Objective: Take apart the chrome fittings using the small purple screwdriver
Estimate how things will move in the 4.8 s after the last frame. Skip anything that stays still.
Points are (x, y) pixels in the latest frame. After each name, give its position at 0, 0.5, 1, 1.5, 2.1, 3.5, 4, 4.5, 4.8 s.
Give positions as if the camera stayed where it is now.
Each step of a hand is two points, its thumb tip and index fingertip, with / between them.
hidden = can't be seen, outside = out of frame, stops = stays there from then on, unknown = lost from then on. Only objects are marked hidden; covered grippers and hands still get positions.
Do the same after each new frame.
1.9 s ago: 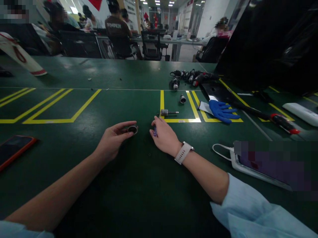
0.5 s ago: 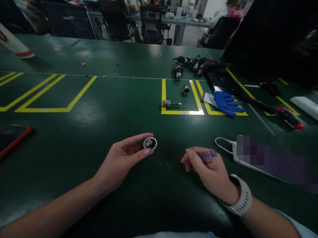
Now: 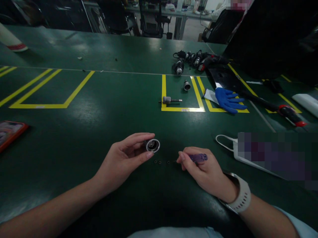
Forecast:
small purple screwdriver: (190, 159) (195, 151) (188, 165) (186, 167) (184, 171) (180, 175) (185, 166) (185, 161) (189, 151)
left hand: (154, 155)/(154, 136) (153, 153)/(155, 137) (155, 155)/(157, 140) (154, 153)/(157, 145) (154, 153)/(157, 146) (154, 152)/(156, 147) (153, 148)/(153, 139) (154, 148)/(155, 135) (155, 148)/(155, 134)
right hand: (179, 155)/(181, 170) (196, 140)/(188, 153) (178, 164)/(169, 164) (176, 168)/(167, 168) (175, 172)/(165, 171) (171, 176)/(162, 172) (177, 162)/(173, 173) (174, 156)/(174, 169) (186, 143)/(179, 153)

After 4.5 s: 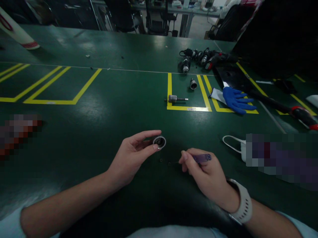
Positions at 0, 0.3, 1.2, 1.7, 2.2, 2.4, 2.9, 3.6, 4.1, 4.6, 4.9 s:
small purple screwdriver: (191, 160) (196, 150) (189, 178) (195, 170) (184, 168) (189, 168) (195, 164) (189, 169) (186, 176) stops
chrome fitting with stem: (159, 141) (159, 141) (157, 148) (155, 144) (155, 142) (156, 142) (156, 144) (157, 146) stops
left hand: (160, 146)/(161, 132) (161, 146)/(161, 132) (161, 149)/(163, 143) (157, 147)/(160, 137) (157, 145)/(158, 133) (157, 145)/(158, 134) (158, 146)/(160, 135) (158, 146)/(163, 139) stops
right hand: (181, 154)/(180, 168) (193, 142)/(185, 152) (180, 176)/(169, 170) (185, 165)/(179, 174) (176, 165)/(174, 176) (178, 162)/(179, 178) (189, 164)/(179, 165) (180, 171)/(170, 166) (178, 175)/(167, 168) stops

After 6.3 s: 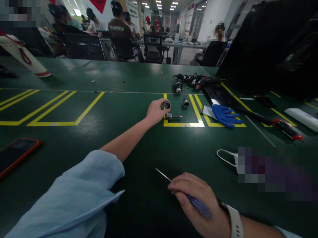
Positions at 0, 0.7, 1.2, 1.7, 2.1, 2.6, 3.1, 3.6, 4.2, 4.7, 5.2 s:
small purple screwdriver: (185, 194) (185, 193) (186, 195) (194, 195) (231, 178) (205, 166) (225, 162) (163, 237) outside outside (192, 166)
chrome fitting with stem: (166, 106) (195, 114) (184, 97) stops
chrome fitting with stem: (171, 116) (171, 116) (172, 116) (166, 139) (164, 168) (180, 182) (166, 166) (147, 144) (147, 143) (149, 145) (151, 145)
left hand: (169, 110)/(169, 103) (193, 119)/(197, 115) (176, 123)/(175, 113) (164, 145)/(168, 136) (161, 173)/(169, 161) (173, 222)/(190, 196) (164, 178)/(171, 159) (150, 145)/(151, 134) (150, 144)/(150, 134) (150, 146)/(151, 135) (152, 147)/(152, 135)
right hand: (179, 195)/(167, 191) (180, 195)/(169, 190) (180, 198)/(168, 192) (187, 196)/(175, 192) (224, 174)/(212, 169) (200, 165)/(192, 161) (217, 160)/(211, 154) outside outside outside (182, 165)/(177, 164)

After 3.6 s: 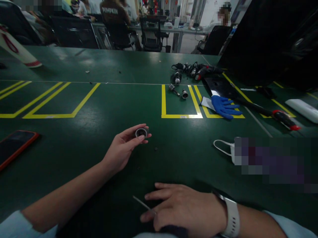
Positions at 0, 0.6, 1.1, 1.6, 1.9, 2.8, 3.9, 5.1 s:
small purple screwdriver: (159, 217) (147, 221) (145, 221) (187, 155) (186, 154) (186, 157) (187, 173) (183, 152)
chrome fitting with stem: (141, 134) (141, 133) (143, 134) (145, 135) (149, 139) (153, 144) (149, 146) (149, 142)
left hand: (146, 136)/(147, 125) (146, 135)/(146, 125) (146, 137)/(147, 126) (148, 138)/(148, 126) (151, 144)/(151, 130) (153, 150)/(156, 135) (152, 146)/(154, 140) (153, 145)/(152, 134)
right hand: (168, 234)/(157, 235) outside/(146, 237) (148, 235)/(142, 233) (177, 154)/(172, 154) (178, 151)/(175, 159) (182, 157)/(175, 157) (175, 170)/(168, 168) (179, 147)/(174, 155)

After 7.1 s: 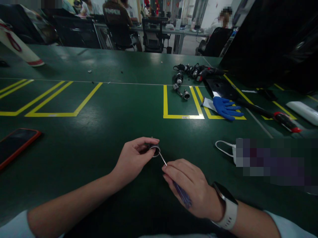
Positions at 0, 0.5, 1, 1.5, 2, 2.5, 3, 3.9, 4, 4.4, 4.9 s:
small purple screwdriver: (173, 180) (164, 177) (165, 184) (173, 170) (175, 172) (170, 178) (178, 162) (178, 165) (178, 168) (177, 172) (176, 174)
chrome fitting with stem: (155, 149) (146, 138) (149, 141) (151, 141) (151, 141) (152, 142) (152, 141) (154, 148) (154, 148) (154, 149) (156, 150)
left hand: (158, 150)/(160, 143) (151, 138)/(150, 132) (154, 141)/(153, 134) (155, 144)/(155, 134) (154, 143)/(154, 133) (155, 144)/(155, 134) (154, 142)/(153, 134) (156, 148)/(161, 141) (155, 147)/(160, 142) (154, 147)/(161, 141) (155, 149)/(162, 143)
right hand: (167, 179)/(159, 172) (159, 182)/(151, 183) (160, 190)/(154, 191) (166, 169)/(164, 179) (168, 170)/(165, 179) (165, 180)/(163, 189) (175, 155)/(172, 165) (172, 168)/(163, 163) (172, 170)/(163, 164) (171, 174)/(162, 168) (170, 174)/(160, 167)

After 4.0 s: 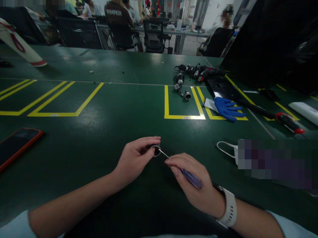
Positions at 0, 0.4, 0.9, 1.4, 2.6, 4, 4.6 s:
small purple screwdriver: (180, 169) (179, 173) (177, 175) (178, 174) (178, 172) (183, 163) (185, 159)
right hand: (173, 171)/(164, 165) (173, 175)/(163, 168) (171, 174)/(162, 168) (172, 175)/(162, 168) (172, 173)/(161, 167) (175, 163)/(168, 162) (178, 159)/(171, 158)

